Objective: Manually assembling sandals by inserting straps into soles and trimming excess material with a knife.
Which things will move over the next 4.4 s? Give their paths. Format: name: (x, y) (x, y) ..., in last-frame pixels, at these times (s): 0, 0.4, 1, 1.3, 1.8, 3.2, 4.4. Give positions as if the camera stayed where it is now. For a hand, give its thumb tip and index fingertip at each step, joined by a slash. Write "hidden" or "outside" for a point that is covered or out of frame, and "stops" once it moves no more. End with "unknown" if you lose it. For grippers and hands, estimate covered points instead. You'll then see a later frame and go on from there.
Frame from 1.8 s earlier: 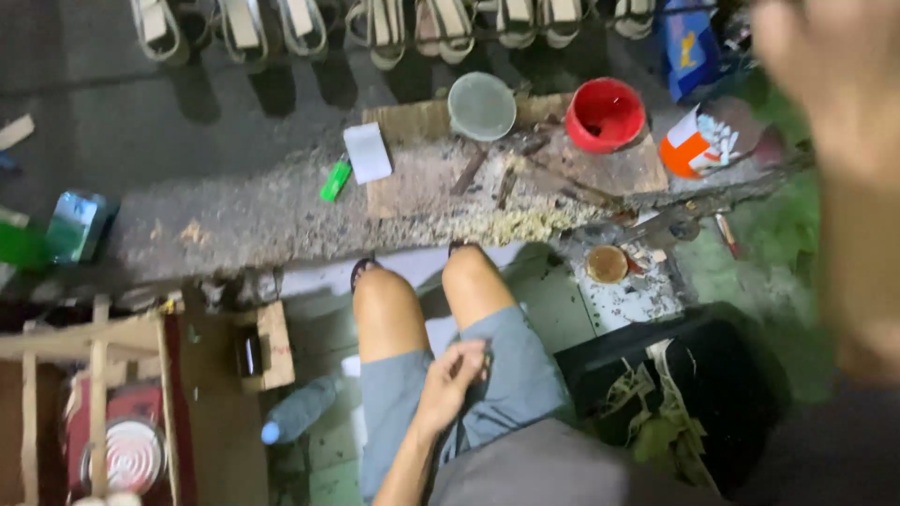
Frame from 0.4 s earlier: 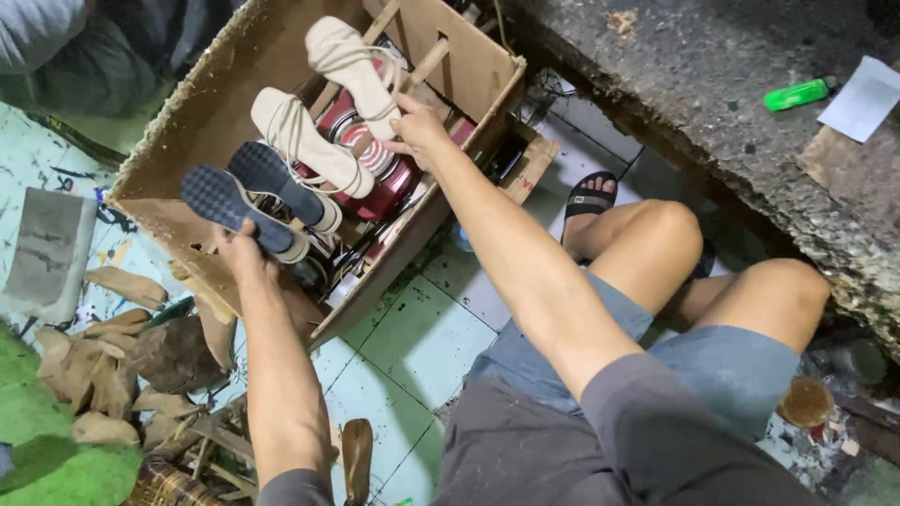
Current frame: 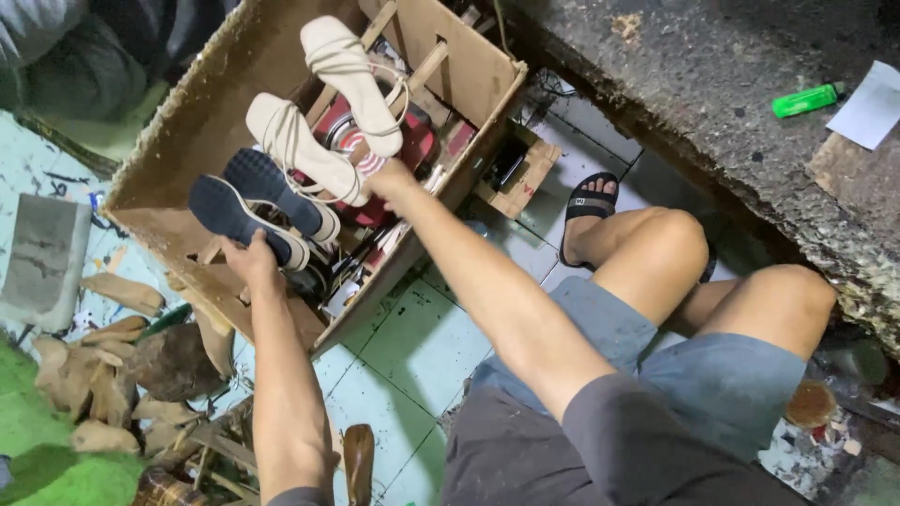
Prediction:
cream strappy sandal upper: (305, 149) (327, 154) (692, 338) (738, 410) (749, 424) (729, 428) (797, 464)
black sole with cream rim: (246, 222) (256, 227) (304, 251) stops
left hand: (261, 224)/(219, 231) (295, 231)/(264, 218) (668, 319)/(635, 269) (722, 397)/(707, 354) (731, 423)/(723, 392) (740, 399)/(734, 384) (827, 437)/(816, 424)
right hand: (364, 189)/(370, 167) (385, 179)/(393, 141) (711, 366)/(746, 299) (771, 405)/(758, 385) (783, 433)/(778, 426) (714, 434)/(719, 428) (853, 429)/(845, 440)

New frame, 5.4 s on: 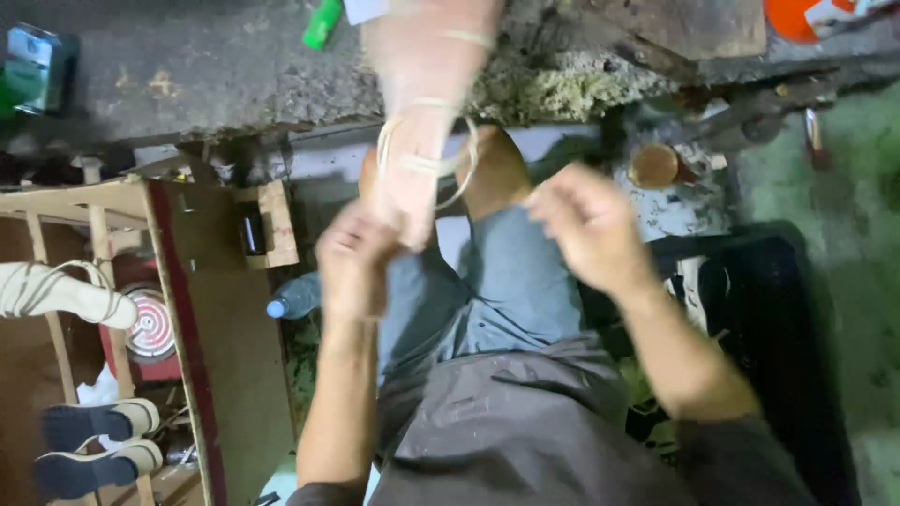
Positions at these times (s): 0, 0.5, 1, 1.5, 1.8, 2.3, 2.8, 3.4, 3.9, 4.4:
cream strappy sandal upper: (422, 112) (361, 133) (405, 251) (451, 289) (457, 292) (490, 299) (514, 302) (489, 294) (443, 268) (420, 192)
left hand: (404, 214)/(391, 199) (448, 238)/(435, 221) (361, 229)/(356, 223) (434, 256)/(432, 248) (445, 262)/(443, 254) (485, 272)/(480, 255) (517, 275)/(517, 259) (456, 246)/(466, 254) (400, 206)/(407, 225) (376, 186)/(391, 204)
right hand: (529, 191)/(526, 199) (459, 217)/(461, 230) (473, 300)/(482, 305) (467, 250)/(478, 257) (475, 241)/(488, 250) (499, 233)/(503, 242) (507, 235)/(540, 236) (468, 224)/(482, 229) (464, 210)/(457, 222) (412, 233)/(454, 147)

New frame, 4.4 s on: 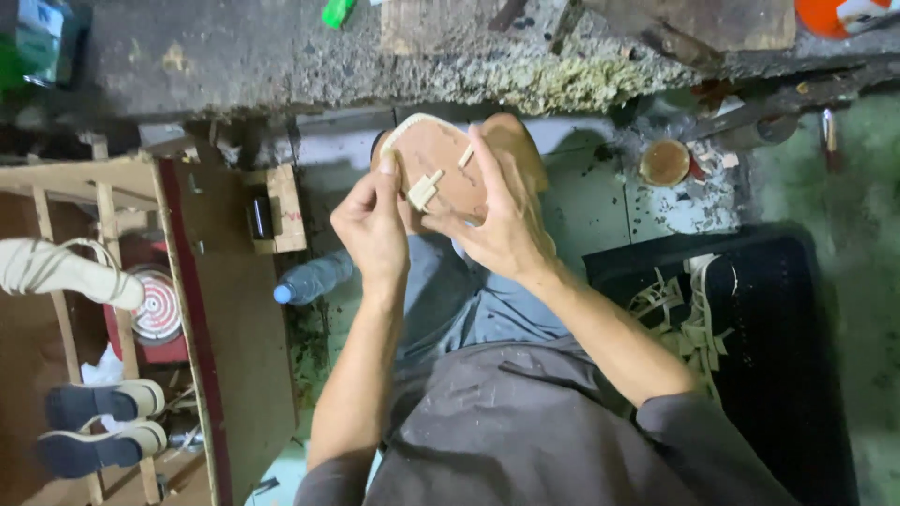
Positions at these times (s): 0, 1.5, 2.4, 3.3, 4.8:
cream strappy sandal upper: (437, 176) (364, 167) (376, 195) (452, 213) (455, 185)
left hand: (392, 168)/(407, 188) (410, 195)/(401, 186) (412, 227)/(408, 201) (394, 254)/(367, 196) (419, 233)/(424, 214)
right hand: (428, 218)/(475, 131) (444, 274)/(459, 238) (461, 212)/(458, 197) (448, 208)/(436, 202) (421, 241)/(429, 221)

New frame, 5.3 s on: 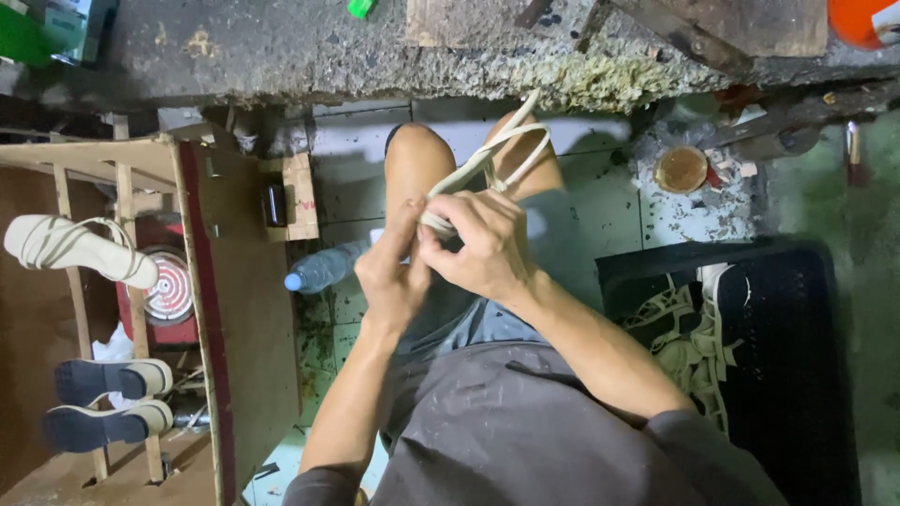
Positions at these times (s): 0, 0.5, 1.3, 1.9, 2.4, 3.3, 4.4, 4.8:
cream strappy sandal upper: (471, 171) (429, 184) (457, 147) (507, 155) (502, 165) (488, 152) (457, 192) (515, 211)
left hand: (419, 222)/(420, 201) (371, 221)/(376, 200) (447, 221)/(425, 183) (462, 235)/(466, 222) (463, 238)/(475, 222) (455, 229)/(456, 211) (274, 276)/(252, 260) (132, 359)/(130, 377)
right hand: (422, 220)/(426, 207) (515, 113)/(500, 90) (478, 247)/(477, 237) (478, 235)/(483, 221) (479, 235)/(483, 229) (458, 229)/(463, 219) (532, 245)/(530, 224) (592, 222)/(585, 214)

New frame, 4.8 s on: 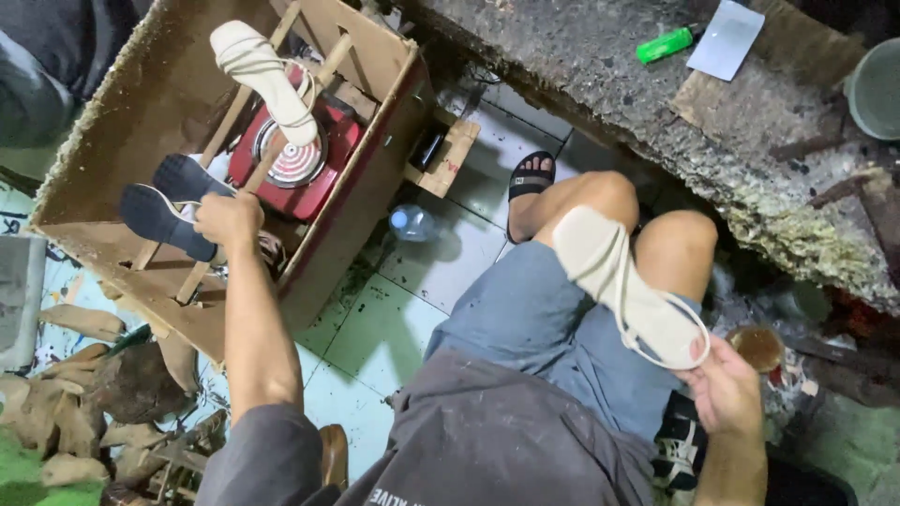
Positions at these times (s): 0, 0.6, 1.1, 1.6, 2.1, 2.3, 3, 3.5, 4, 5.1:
cream strappy sandal upper: (626, 285) (632, 283) (650, 262) (685, 270) (643, 251) (622, 237) (657, 237) (647, 242) (584, 257) (571, 264)
black sole with cream rim: (208, 194) (447, 220) (525, 213) (568, 243) (510, 250) (519, 252) (521, 262) (585, 233) (579, 258) (569, 263)
left hand: (232, 184)/(217, 197) (408, 208)/(483, 217) (507, 175)/(497, 165) (517, 203)/(507, 184) (483, 208)/(476, 196) (497, 200)/(489, 187) (493, 216)/(484, 195) (546, 186)/(544, 156) (552, 220)/(539, 162) (543, 207)/(536, 184)
right hand: (696, 341)/(689, 330) (709, 325)/(710, 314) (731, 314)/(761, 304) (666, 277)/(669, 248) (710, 329)/(730, 310) (687, 332)/(699, 309) (718, 301)/(715, 298) (701, 312)/(705, 293) (640, 310)/(638, 289) (627, 308)/(627, 287)

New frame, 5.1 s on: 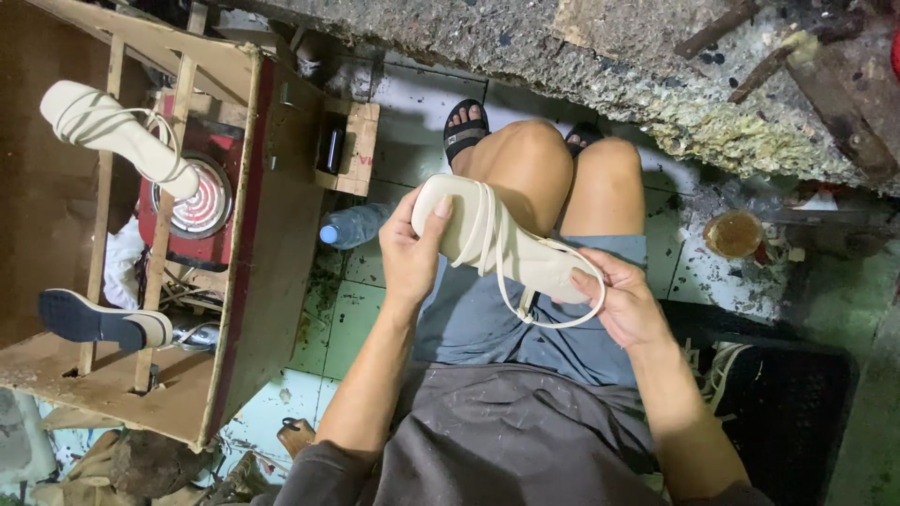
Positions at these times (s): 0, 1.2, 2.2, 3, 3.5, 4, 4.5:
cream strappy sandal upper: (503, 243) (555, 293) (559, 316) (556, 305) (544, 303) (556, 276) (546, 260)
black sole with cream rim: (495, 249) (554, 280) (559, 289) (564, 299) (555, 305) (566, 273) (555, 249)
left hand: (445, 204)/(433, 178) (496, 226)/(543, 244) (538, 226)/(571, 250) (543, 246)/(574, 265) (547, 264)/(575, 262) (484, 228)/(505, 200) (524, 267)/(529, 212)
right hand: (571, 272)/(567, 250) (614, 221)/(604, 221) (548, 328)/(618, 293) (548, 322)/(617, 291) (534, 313)/(594, 278) (635, 269)/(614, 241) (548, 268)/(555, 237)

